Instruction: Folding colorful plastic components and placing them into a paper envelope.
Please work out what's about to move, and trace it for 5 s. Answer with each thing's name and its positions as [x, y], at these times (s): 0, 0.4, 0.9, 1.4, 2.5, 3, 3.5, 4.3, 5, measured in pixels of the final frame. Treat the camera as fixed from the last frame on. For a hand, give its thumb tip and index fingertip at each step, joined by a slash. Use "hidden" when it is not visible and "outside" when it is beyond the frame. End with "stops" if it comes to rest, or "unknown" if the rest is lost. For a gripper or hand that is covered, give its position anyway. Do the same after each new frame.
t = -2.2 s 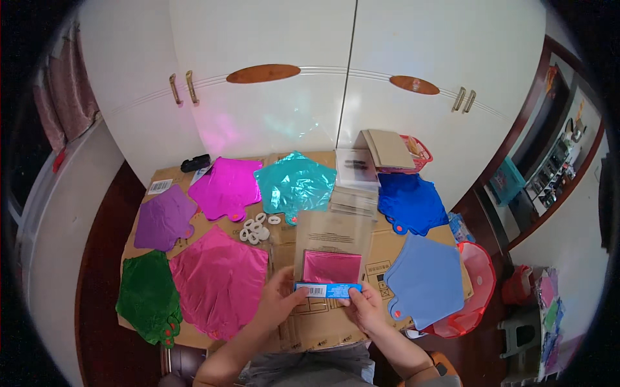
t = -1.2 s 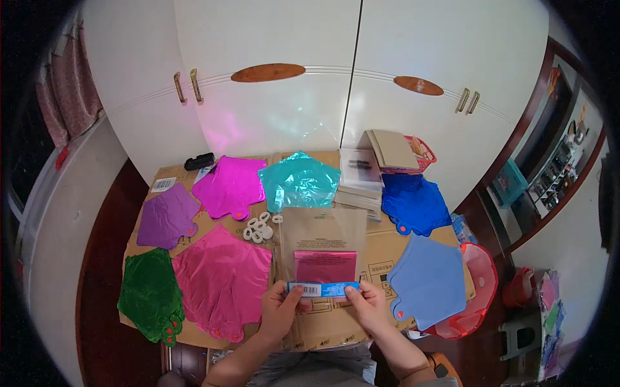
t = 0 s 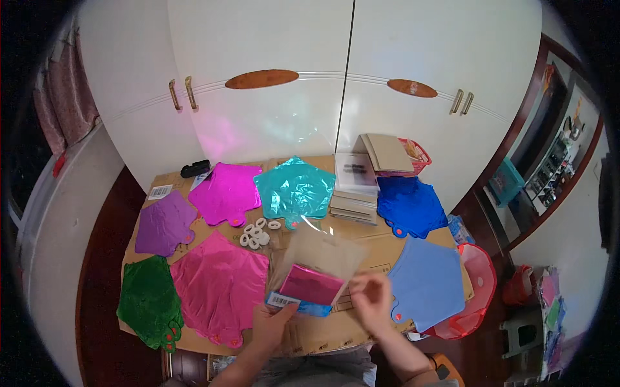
clear packet with brown card and folded pink balloons: [316, 274] [317, 296] [316, 298] [316, 298] [316, 300] [314, 299] [313, 299] [320, 288] [309, 269]
left hand: [296, 304]/[296, 299] [289, 320]/[289, 316] [286, 320]/[287, 316] [288, 322]/[288, 318] [287, 329]/[287, 324] [289, 328]/[289, 325] [288, 325]/[288, 324] [290, 322]/[280, 303] [304, 310]/[308, 299]
right hand: [351, 294]/[364, 277] [358, 271]/[350, 261] [355, 279]/[352, 270] [350, 280]/[352, 267] [344, 281]/[353, 272] [350, 272]/[352, 268] [348, 277]/[353, 269] [342, 263]/[338, 266] [362, 210]/[361, 208]

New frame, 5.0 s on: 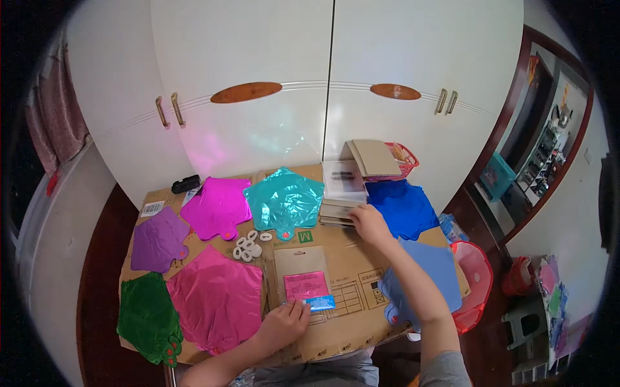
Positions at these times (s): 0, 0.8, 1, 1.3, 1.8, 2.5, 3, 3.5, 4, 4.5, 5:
thin clear plastic straw: hidden [344, 241] [334, 312] [322, 329] hidden hidden hidden hidden hidden hidden hidden
left hand: [301, 318]/[304, 307] [305, 309]/[305, 303] [301, 310]/[302, 303] [301, 309]/[301, 302] [304, 315]/[306, 310] [307, 320]/[316, 303] [313, 322]/[318, 311] [332, 327]/[330, 321] [303, 329]/[298, 328] [278, 340]/[287, 327] [285, 313]/[276, 310]
right hand: [353, 216]/[352, 214] [357, 257]/[355, 254] [349, 330]/[344, 324] [334, 346]/[331, 339] [336, 325]/[337, 319] [337, 317]/[332, 300] [341, 312]/[331, 302] [345, 313]/[331, 303] [337, 319]/[330, 305] [335, 319]/[336, 310] [329, 309]/[329, 298]

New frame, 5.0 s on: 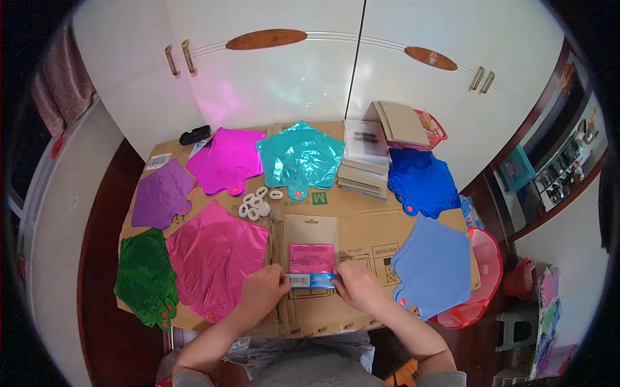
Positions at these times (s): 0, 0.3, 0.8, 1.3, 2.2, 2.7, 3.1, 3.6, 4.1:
clear packet with brown card and folded pink balloons: [311, 253] [312, 252] [339, 241] [493, 266] hidden hidden hidden hidden hidden
left hand: [289, 280]/[280, 276] [291, 279]/[278, 273] [301, 270]/[308, 267] [316, 257]/[325, 267] [243, 332]/[245, 328] [218, 337]/[219, 336] [234, 334]/[234, 330] [201, 335]/[201, 330] [212, 303]/[198, 288]
right hand: [336, 282]/[337, 270] [337, 277]/[346, 255] [366, 273]/[357, 276] [496, 289]/[495, 291] [499, 255]/[503, 245] [226, 310]/[215, 291] [212, 307]/[212, 299] [210, 286]/[216, 279] [212, 275]/[216, 273]

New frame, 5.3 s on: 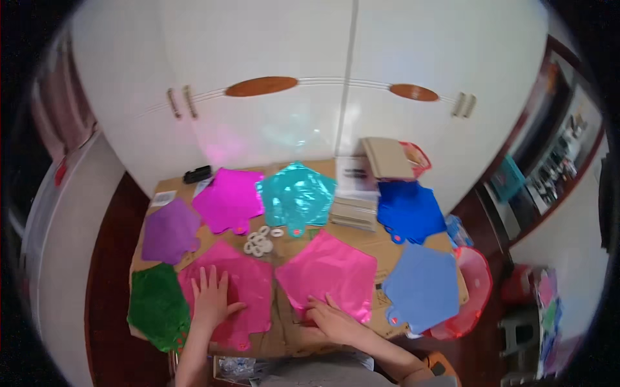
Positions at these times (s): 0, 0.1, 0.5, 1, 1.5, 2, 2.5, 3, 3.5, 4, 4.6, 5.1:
pink star foil balloon: [327, 276] [326, 278] [337, 286] stops
light blue star foil balloon: [422, 285] [422, 285] [422, 285] [428, 283] [431, 284] [432, 274] [514, 268] [424, 206] [417, 206] [450, 144] [300, 191] [298, 190]
dark blue star foil balloon: [410, 210] [410, 210] [410, 210] [410, 210] [410, 210] [410, 210] [410, 210] [410, 210] [393, 207] [428, 132] [262, 190] [261, 191]
left hand: [244, 304]/[223, 273] [267, 308]/[255, 274] [339, 312]/[344, 280] [392, 294]/[401, 282] [407, 288]/[412, 283] [391, 297]/[393, 293] [385, 299]/[389, 294] [373, 289]/[380, 283] [356, 274]/[361, 266] [274, 239]/[272, 225] [268, 228]/[269, 223] [272, 217]/[275, 219]
right hand: [310, 327]/[312, 315] [325, 320]/[330, 303] [391, 300]/[397, 293] [403, 301]/[405, 298] [408, 299]/[411, 300] [446, 286]/[445, 289] [541, 247]/[545, 246] [392, 224]/[394, 222] [403, 211]/[405, 215] [423, 164]/[422, 156] [285, 224]/[283, 222] [285, 223]/[288, 221]

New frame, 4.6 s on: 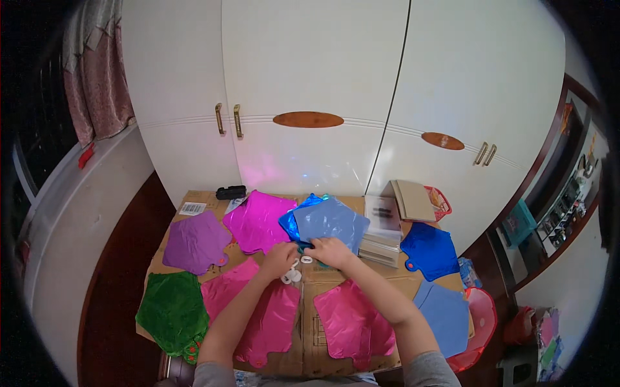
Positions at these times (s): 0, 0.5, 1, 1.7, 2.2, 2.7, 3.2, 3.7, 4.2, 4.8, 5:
light blue star foil balloon: [331, 223] [329, 222] [328, 217] [291, 216] [266, 214] [262, 214] [262, 212] [264, 185] [268, 146] [207, 234] [204, 233]
dark blue star foil balloon: [297, 218] [295, 218] [299, 216] [352, 148] [230, 217] [227, 221] [230, 214] [293, 158] [232, 126] [171, 243] [172, 240]
teal star foil balloon: hidden hidden [319, 249] [332, 177] [295, 198] [266, 215] [243, 229] hidden hidden hidden hidden
magenta star foil balloon: [257, 222] [257, 222] [257, 222] [257, 222] [256, 229] [254, 236] [253, 243] [290, 178] hidden hidden hidden
purple star foil balloon: [196, 243] [196, 243] [196, 243] [196, 243] [196, 243] [196, 243] [196, 243] [196, 243] [196, 243] [196, 243] [198, 264]
left hand: [297, 254]/[297, 249] [300, 244]/[303, 246] [305, 248]/[307, 243] [311, 255]/[314, 247] [243, 250]/[243, 244] [240, 255]/[240, 243] [245, 252]/[246, 244] [247, 253]/[250, 243] [235, 249]/[236, 242] [194, 276]/[194, 265] [190, 271]/[188, 261]
right hand: [313, 252]/[312, 250] [312, 251]/[315, 250] [316, 237]/[318, 238] [346, 168]/[346, 164] [254, 247]/[256, 242] [257, 249]/[258, 245] [256, 240]/[257, 235] [319, 173]/[324, 174] [253, 182]/[246, 177] [208, 266]/[210, 265] [207, 260]/[207, 260]

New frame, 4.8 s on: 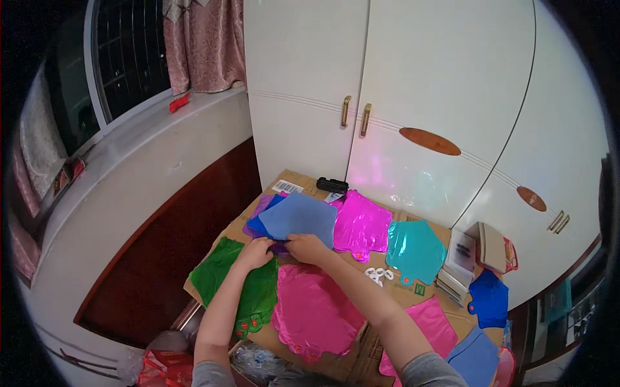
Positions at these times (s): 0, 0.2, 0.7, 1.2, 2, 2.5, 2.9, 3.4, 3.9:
light blue star foil balloon: [299, 219] [297, 217] [316, 207] [331, 161] [256, 276] [242, 275] [309, 304] [457, 335] [413, 332]
dark blue star foil balloon: [264, 217] [267, 214] [294, 202] [324, 142] [217, 270] [199, 275] [252, 210] [441, 322] [381, 317]
magenta star foil balloon: hidden hidden hidden hidden [233, 228] [220, 245] hidden hidden hidden
purple star foil balloon: [260, 210] [277, 244] [281, 220] [301, 149] [247, 252] [225, 300] hidden hidden hidden
green star foil balloon: [232, 283] [232, 283] [232, 283] [232, 283] [228, 306] [225, 320] [244, 238] [434, 356] [424, 292]
left hand: [270, 254]/[273, 243] [270, 248]/[271, 238] [278, 249]/[266, 227] [270, 250]/[258, 229] [243, 289]/[239, 277] [185, 291]/[184, 285] [234, 315]/[234, 306] [363, 349]/[369, 320] [378, 350]/[382, 339]
right hand: [289, 249]/[291, 248] [290, 243]/[290, 243] [305, 222]/[308, 220] [320, 194]/[318, 188] [234, 325]/[235, 318] [228, 311]/[231, 307] [273, 247]/[277, 240] [431, 372]/[440, 365] [386, 386]/[399, 365]

